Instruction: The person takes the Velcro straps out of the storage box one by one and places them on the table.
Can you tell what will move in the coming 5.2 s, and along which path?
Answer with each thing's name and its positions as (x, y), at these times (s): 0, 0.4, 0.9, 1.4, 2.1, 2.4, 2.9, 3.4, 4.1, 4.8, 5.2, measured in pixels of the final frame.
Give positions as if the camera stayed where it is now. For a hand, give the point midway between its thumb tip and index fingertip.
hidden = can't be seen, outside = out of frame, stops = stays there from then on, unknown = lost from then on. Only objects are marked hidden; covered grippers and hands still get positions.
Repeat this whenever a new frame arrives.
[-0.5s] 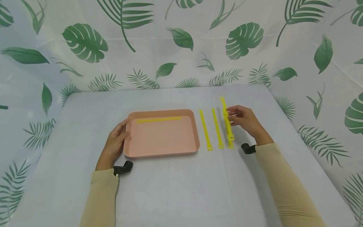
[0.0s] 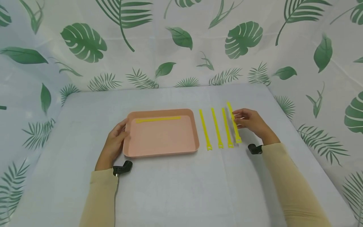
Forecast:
right hand: (238, 117) (241, 120) (242, 123) (242, 116) (224, 106) (214, 106) (200, 104) (185, 106) (169, 111) (169, 119) (170, 122)

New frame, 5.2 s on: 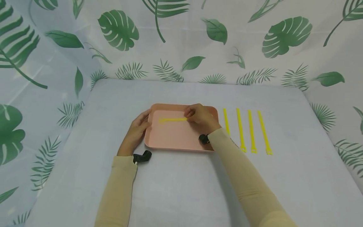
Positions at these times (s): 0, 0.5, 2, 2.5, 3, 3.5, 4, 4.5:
yellow Velcro strap: (181, 120) (182, 116) (205, 111) (218, 115) (231, 118) (247, 120) (260, 124) (272, 129)
right hand: (193, 119) (193, 116) (211, 109) (226, 112) (238, 114) (253, 116) (267, 120) (277, 124)

